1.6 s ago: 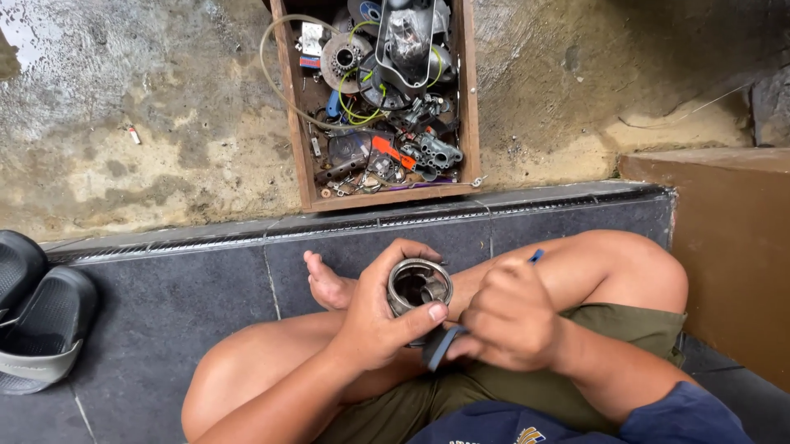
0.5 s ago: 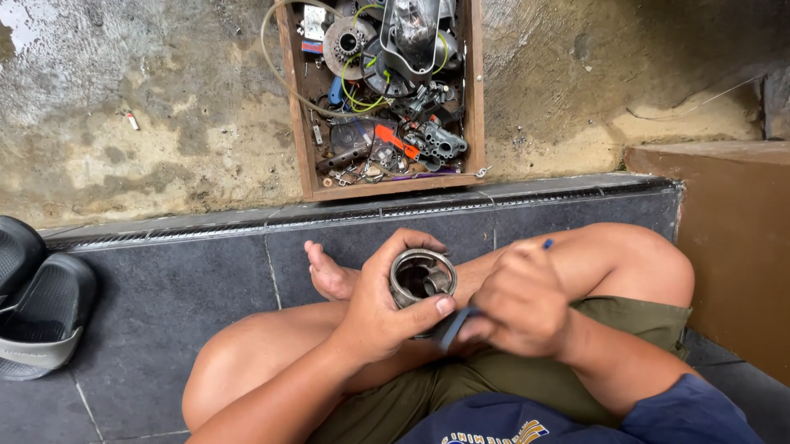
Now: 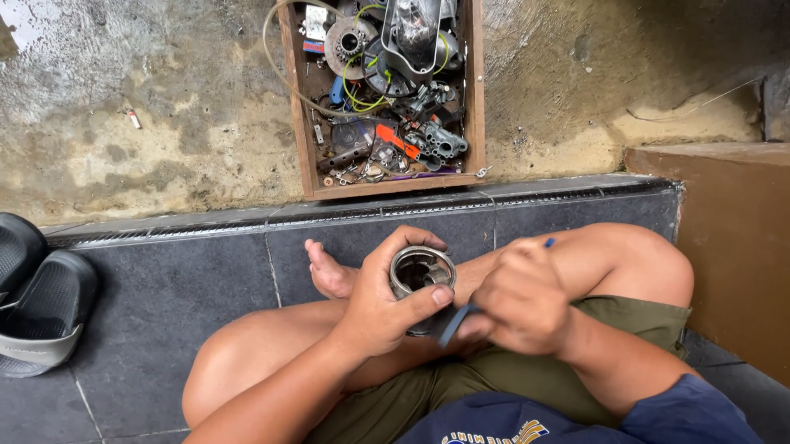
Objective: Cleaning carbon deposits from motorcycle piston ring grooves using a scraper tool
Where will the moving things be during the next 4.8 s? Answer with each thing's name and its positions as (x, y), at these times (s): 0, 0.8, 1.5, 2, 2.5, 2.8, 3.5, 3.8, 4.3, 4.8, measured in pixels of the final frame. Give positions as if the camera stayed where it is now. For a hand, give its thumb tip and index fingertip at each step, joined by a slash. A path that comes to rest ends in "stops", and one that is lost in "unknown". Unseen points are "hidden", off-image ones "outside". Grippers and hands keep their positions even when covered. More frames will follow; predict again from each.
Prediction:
metal motorcycle piston: (422, 280) (425, 285) (426, 290) (426, 291) (434, 282) (437, 275) (438, 264) (431, 267) (437, 264) (429, 261)
blue-handled cleaning brush: (474, 305) (484, 300) (473, 320) (478, 315) (487, 290) (469, 309) (494, 278) (493, 280) (493, 269) (494, 265)
left hand: (450, 290)/(442, 248) (451, 294)/(447, 253) (452, 301)/(445, 254) (457, 304)/(448, 256) (428, 256)/(453, 240) (421, 239)/(448, 230) (453, 259)/(446, 219) (456, 261)/(443, 221) (428, 228)/(448, 215) (435, 245)/(439, 210)
right hand: (450, 335)/(474, 310) (464, 324)/(484, 303) (453, 348)/(469, 319) (456, 349)/(475, 314) (473, 311)/(484, 284) (455, 323)/(472, 297) (473, 300)/(492, 276) (468, 298)/(488, 276) (472, 286)/(496, 269) (471, 281)/(493, 265)

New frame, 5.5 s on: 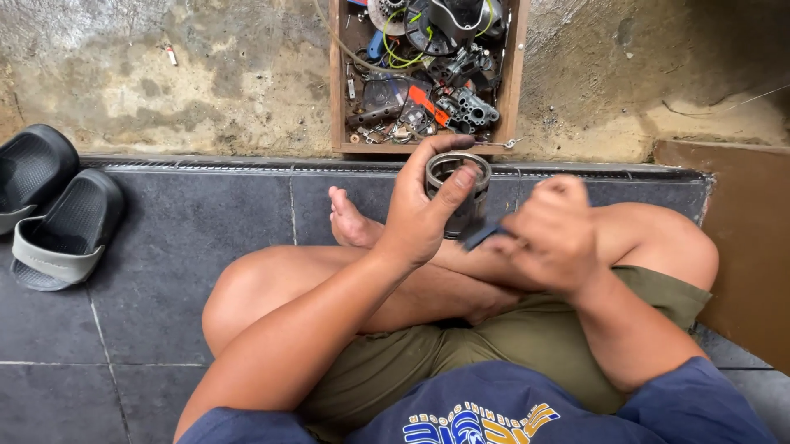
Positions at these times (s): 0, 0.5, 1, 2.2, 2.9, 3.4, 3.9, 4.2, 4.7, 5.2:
blue-handled cleaning brush: (502, 227) (499, 235) (497, 224) (515, 222) (509, 224) (514, 215) (514, 218) (511, 221) (508, 229) (503, 235)
left hand: (471, 171)/(470, 138) (498, 201)/(470, 144) (499, 206)/(470, 145) (491, 214)/(464, 152) stops
right hand: (483, 240)/(502, 230) (473, 247)/(495, 235) (482, 242)/(499, 224) (486, 228)/(509, 223) (477, 236)/(502, 224) (487, 224)/(510, 215) (483, 227)/(509, 215) (483, 233)/(506, 222) (480, 240)/(503, 229) (473, 246)/(500, 235)

